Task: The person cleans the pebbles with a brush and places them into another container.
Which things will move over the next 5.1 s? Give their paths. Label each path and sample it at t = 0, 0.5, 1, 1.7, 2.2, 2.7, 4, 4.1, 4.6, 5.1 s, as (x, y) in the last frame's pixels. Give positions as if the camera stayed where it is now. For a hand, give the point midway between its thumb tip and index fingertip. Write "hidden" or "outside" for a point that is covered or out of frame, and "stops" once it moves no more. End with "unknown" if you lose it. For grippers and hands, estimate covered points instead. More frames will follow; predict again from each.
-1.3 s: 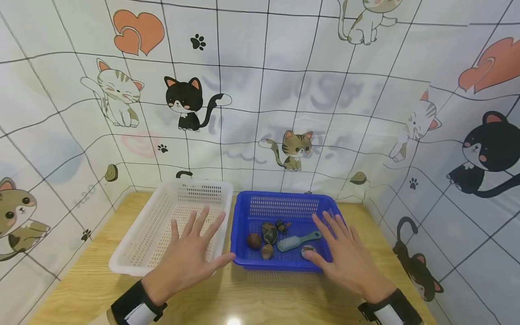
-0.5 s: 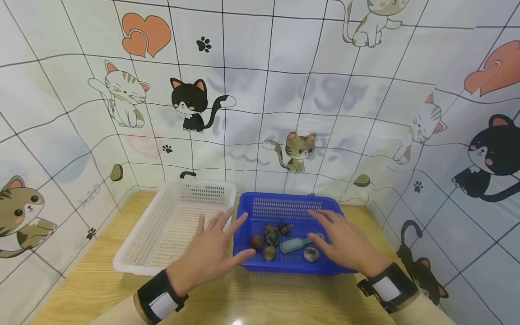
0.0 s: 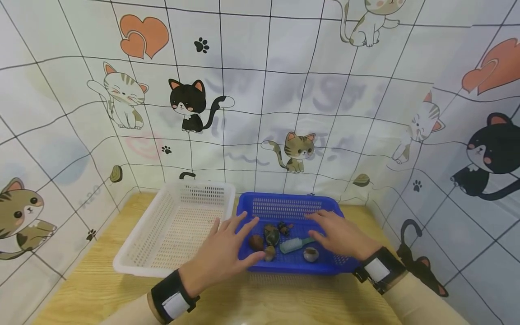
teal scrub brush with white bristles: (298, 243) (298, 243) (298, 243) (296, 243) (296, 243) (297, 244) (302, 234) (304, 233) (312, 226) (318, 219)
left hand: (264, 236) (278, 241) (286, 244) (295, 239) (296, 234) (294, 228) (287, 219) (286, 220) (279, 225) (275, 226)
right hand: (310, 226) (308, 229) (305, 234) (304, 239) (310, 244) (308, 244) (310, 236) (311, 234) (321, 226) (327, 223)

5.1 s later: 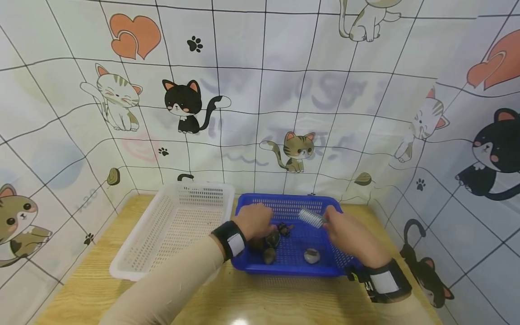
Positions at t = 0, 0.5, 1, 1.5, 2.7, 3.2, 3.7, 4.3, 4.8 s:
teal scrub brush with white bristles: (318, 221) (328, 218) (327, 220) (326, 221) (324, 219) (321, 216) (321, 214) (309, 215) (299, 216)
large olive-brown striped pebble: (273, 238) hidden hidden hidden (282, 217) (280, 212) (282, 209) (273, 213) (270, 214)
left hand: (274, 228) (280, 236) (277, 242) (280, 242) (287, 229) (291, 213) (291, 207) (280, 210) (274, 210)
right hand: (327, 224) (338, 223) (336, 226) (336, 227) (333, 226) (332, 223) (327, 223) (317, 228) (304, 224)

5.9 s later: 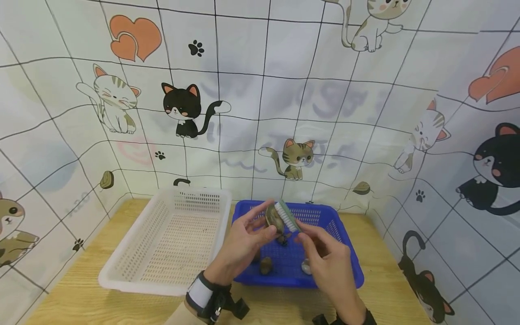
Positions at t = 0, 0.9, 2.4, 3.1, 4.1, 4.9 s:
right hand: (301, 230) (298, 228) (290, 237) stops

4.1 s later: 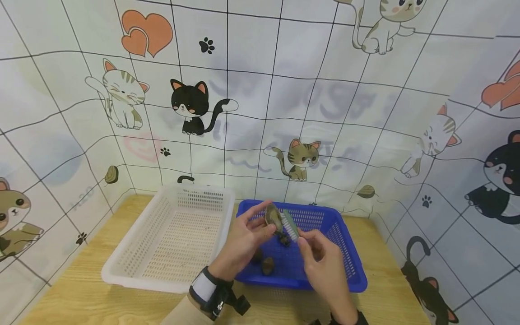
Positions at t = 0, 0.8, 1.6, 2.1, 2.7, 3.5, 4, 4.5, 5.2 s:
teal scrub brush with white bristles: (293, 232) (292, 231) (294, 229) (291, 232) (293, 231) (287, 235) (286, 226) stops

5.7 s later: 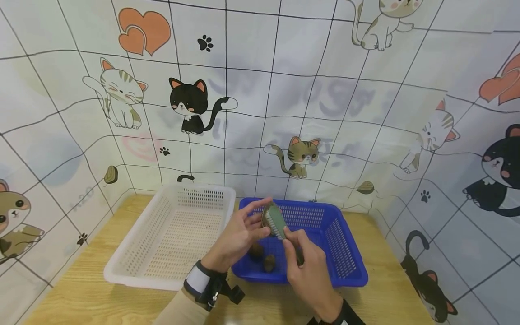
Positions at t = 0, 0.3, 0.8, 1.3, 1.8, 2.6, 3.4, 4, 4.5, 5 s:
teal scrub brush with white bristles: (280, 229) (285, 217) (281, 227) (294, 222) (298, 223) (300, 225) (308, 222) (302, 224) stops
right hand: (289, 241) (293, 226) (290, 237) (300, 226) (305, 227) (316, 227) (319, 222) (310, 223) (309, 224) (306, 224)

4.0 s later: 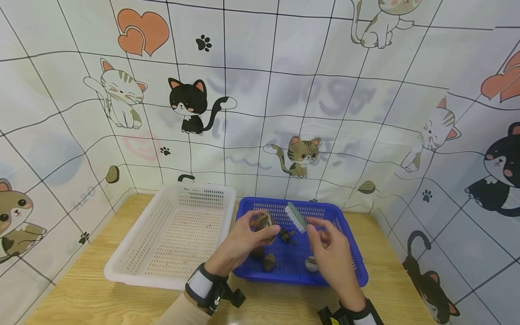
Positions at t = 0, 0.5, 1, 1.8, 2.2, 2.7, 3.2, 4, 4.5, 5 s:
teal scrub brush with white bristles: (301, 224) (299, 224) (297, 224) (287, 229) (287, 229) (288, 228) (292, 227) (292, 229) (289, 229) (293, 227)
large olive-brown striped pebble: (262, 222) (261, 225) (268, 227) (273, 229) (275, 231) (271, 223) (276, 228) (274, 223) stops
right hand: (310, 223) (308, 224) (305, 224) (295, 229) (295, 229) (294, 231) (297, 227) stops

